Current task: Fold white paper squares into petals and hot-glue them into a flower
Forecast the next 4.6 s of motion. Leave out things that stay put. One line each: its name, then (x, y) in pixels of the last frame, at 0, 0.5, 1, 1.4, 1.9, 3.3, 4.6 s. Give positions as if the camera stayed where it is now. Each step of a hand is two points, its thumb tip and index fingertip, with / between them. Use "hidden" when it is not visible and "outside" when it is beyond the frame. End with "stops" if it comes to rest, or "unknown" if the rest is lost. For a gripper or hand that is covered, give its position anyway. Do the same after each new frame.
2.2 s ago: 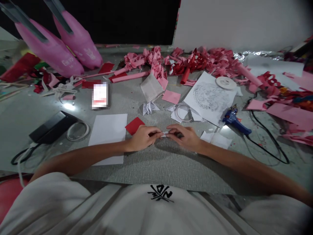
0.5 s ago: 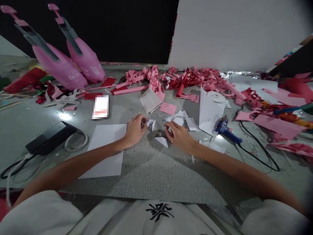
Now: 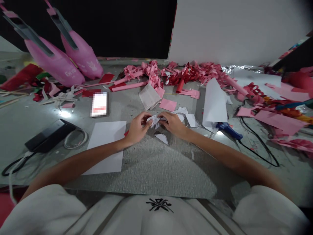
folded white paper petal: (153, 121) (149, 120) (161, 126) stops
folded white paper petal: (156, 121) (159, 121) (167, 120) (169, 105) stops
left hand: (154, 120)/(153, 117) (152, 122)/(153, 113) (161, 130)/(160, 130) (161, 134)/(158, 134) (161, 132)/(160, 132) (161, 131)/(154, 129) (160, 130)/(152, 129)
right hand: (159, 121)/(156, 118) (165, 117)/(164, 117) (175, 122)/(173, 122) (166, 134)/(161, 133) (168, 133)/(161, 130) (169, 130)/(165, 130) (168, 130)/(164, 128)

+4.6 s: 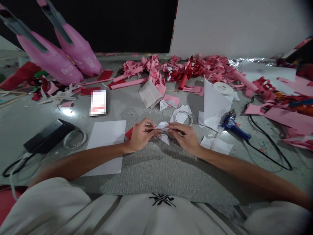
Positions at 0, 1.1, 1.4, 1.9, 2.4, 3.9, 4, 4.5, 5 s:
white tape ring: (183, 118) (183, 118) (183, 118) (183, 118) (183, 118) (183, 118) (182, 118) (179, 119) (168, 131)
left hand: (161, 130)/(153, 128) (161, 130)/(160, 126) (162, 130)/(160, 127) (162, 130)/(160, 127) (161, 130)/(160, 127) (161, 128)/(161, 129) (158, 123)/(157, 124) (158, 124)/(157, 122) (159, 126)/(162, 124)
right hand: (170, 130)/(166, 128) (169, 131)/(167, 124) (169, 131)/(167, 126) (169, 131)/(167, 126) (169, 131)/(167, 126) (171, 131)/(166, 128) (175, 127)/(170, 121) (175, 130)/(173, 131) (166, 142)/(161, 138)

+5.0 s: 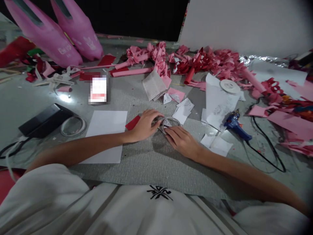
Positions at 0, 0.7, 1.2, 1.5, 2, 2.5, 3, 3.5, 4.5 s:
folded white paper petal: (165, 122) (161, 124) hidden hidden hidden (147, 124) stops
white tape ring: (170, 126) (165, 122) (166, 125) (161, 126) (159, 118) stops
white paper square: hidden hidden hidden hidden (188, 106) (183, 106) (194, 99) (207, 87) (168, 139)
white paper square: hidden hidden hidden hidden hidden (183, 109) (191, 103) (196, 104) (196, 104)
folded white paper petal: (175, 97) (175, 97) (181, 100) (188, 79) (198, 87) (206, 95) stops
folded white paper petal: (167, 99) (167, 99) (167, 99) (167, 99) (167, 99) (167, 99) (182, 93) (184, 87) (184, 87)
left hand: (161, 120)/(165, 118) (159, 127)/(161, 123) (166, 136)/(162, 132) (164, 132)/(160, 131) (159, 123)/(161, 122) (148, 113)/(149, 110) (152, 115)/(156, 114) (154, 116)/(157, 114) (165, 135)/(167, 136)
right hand: (167, 136)/(162, 132) (168, 136)/(162, 131) (180, 103)/(178, 99) (188, 84)/(186, 84) (196, 93)/(194, 94) (187, 108)/(182, 102) (196, 94)/(198, 89) (215, 86)/(211, 87) (174, 136)/(173, 132)

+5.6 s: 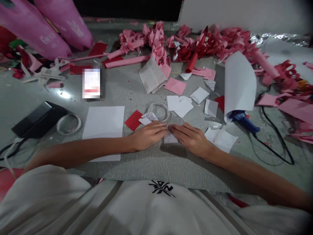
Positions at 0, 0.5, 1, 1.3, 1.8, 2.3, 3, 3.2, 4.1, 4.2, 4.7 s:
white paper square: (170, 136) (170, 138) (170, 136) (171, 135) (173, 138) (169, 125) (172, 133) stops
left hand: (163, 134)/(169, 133) (163, 135)/(168, 133) (164, 134)/(168, 135) (163, 137)/(170, 135) (165, 142)/(170, 136) (167, 139)/(166, 134) (169, 141)/(169, 133) (171, 134)/(167, 131) (170, 133)/(171, 132) (170, 133)/(173, 129) (165, 134)/(171, 133)
right hand: (178, 135)/(169, 130) (178, 136)/(169, 132) (179, 139)/(173, 138) (172, 137)/(171, 129) (178, 132)/(171, 129) (177, 130)/(174, 126) (177, 131)/(175, 128) (177, 133)/(175, 131) (178, 130)/(174, 127) (178, 129)/(176, 127) (177, 132)/(173, 130)

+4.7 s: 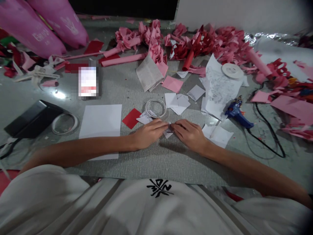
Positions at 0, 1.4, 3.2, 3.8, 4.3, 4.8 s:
white paper square: (169, 131) (168, 131) (168, 131) (170, 131) (166, 131) (172, 124)
left hand: (163, 132)/(169, 131) (158, 131)/(167, 129) (161, 135)/(164, 133) (160, 136)/(166, 133) (165, 138)/(166, 133) (161, 132)/(169, 127)
right hand: (175, 129)/(171, 127) (173, 132)/(171, 129) (183, 128)/(194, 109) (177, 134)/(179, 125) (173, 131)/(165, 123) (179, 126)/(176, 117)

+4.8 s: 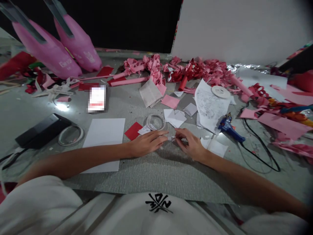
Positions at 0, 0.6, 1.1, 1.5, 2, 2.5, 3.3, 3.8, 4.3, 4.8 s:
left hand: (161, 144)/(168, 139) (161, 143)/(167, 140) (165, 143)/(167, 140) (164, 144)/(166, 142) (164, 144)/(167, 141) (164, 142)/(165, 138) (168, 141)/(167, 142) stops
right hand: (177, 139)/(174, 130) (179, 141)/(172, 138) (175, 142)/(172, 141) (173, 144)/(172, 143) (174, 144)/(172, 142) (174, 142)/(173, 138) (172, 142)/(171, 138) (171, 141)/(170, 142) (171, 141)/(172, 145) (171, 138)/(172, 145)

